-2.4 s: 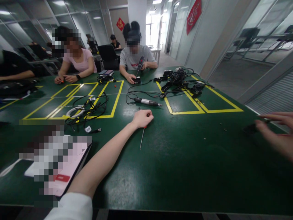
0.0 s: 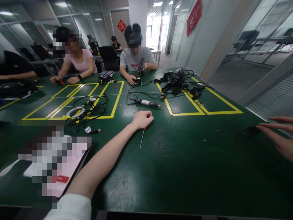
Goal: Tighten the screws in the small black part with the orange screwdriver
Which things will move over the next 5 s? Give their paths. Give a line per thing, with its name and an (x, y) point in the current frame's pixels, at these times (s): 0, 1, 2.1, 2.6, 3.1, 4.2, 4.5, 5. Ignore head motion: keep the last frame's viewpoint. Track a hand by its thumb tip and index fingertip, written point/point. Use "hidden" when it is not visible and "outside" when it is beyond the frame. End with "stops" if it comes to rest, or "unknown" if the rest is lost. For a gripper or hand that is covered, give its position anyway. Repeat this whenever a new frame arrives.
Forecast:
black plastic part with round base: (251, 131) (256, 129) (256, 129) (255, 129) (262, 145) (167, 133) stops

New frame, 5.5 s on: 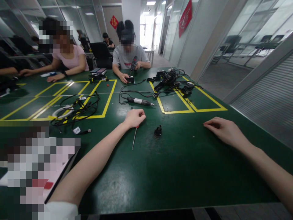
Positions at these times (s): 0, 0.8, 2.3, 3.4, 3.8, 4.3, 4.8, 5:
right hand: (214, 123)/(215, 126) (178, 128)/(178, 127) (171, 134)/(168, 137) (171, 134)/(168, 138) (171, 134)/(167, 137) (173, 133)/(168, 135) stops

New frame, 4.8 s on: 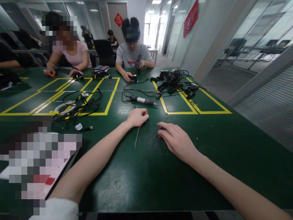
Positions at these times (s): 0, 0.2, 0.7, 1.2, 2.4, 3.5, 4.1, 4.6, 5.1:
black plastic part with round base: (161, 131) (161, 131) (162, 131) (161, 133) (174, 133) (240, 133) stops
right hand: (175, 133)/(171, 134) (176, 133)/(171, 134) (175, 134)/(171, 134) (173, 134)/(170, 135) (188, 139)/(180, 138) (274, 124)/(271, 126) (234, 146)/(230, 144) (238, 146)/(235, 144) (247, 139)/(244, 139)

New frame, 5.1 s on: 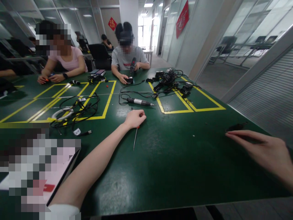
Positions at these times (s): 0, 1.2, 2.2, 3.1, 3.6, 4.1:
black plastic part with round base: (235, 128) (234, 130) (236, 129) (238, 131) (239, 131) (236, 133)
right hand: (242, 135)/(240, 135) (244, 131)/(243, 131) (236, 127)/(249, 119) (241, 130)/(250, 121) (243, 130)/(250, 120) (231, 124)/(229, 119)

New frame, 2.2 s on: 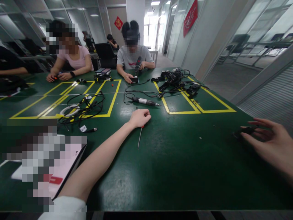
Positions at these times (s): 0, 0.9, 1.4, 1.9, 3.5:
right hand: (245, 129)/(259, 122) (251, 133)/(261, 124) (253, 133)/(261, 123) (240, 127)/(237, 121) unknown

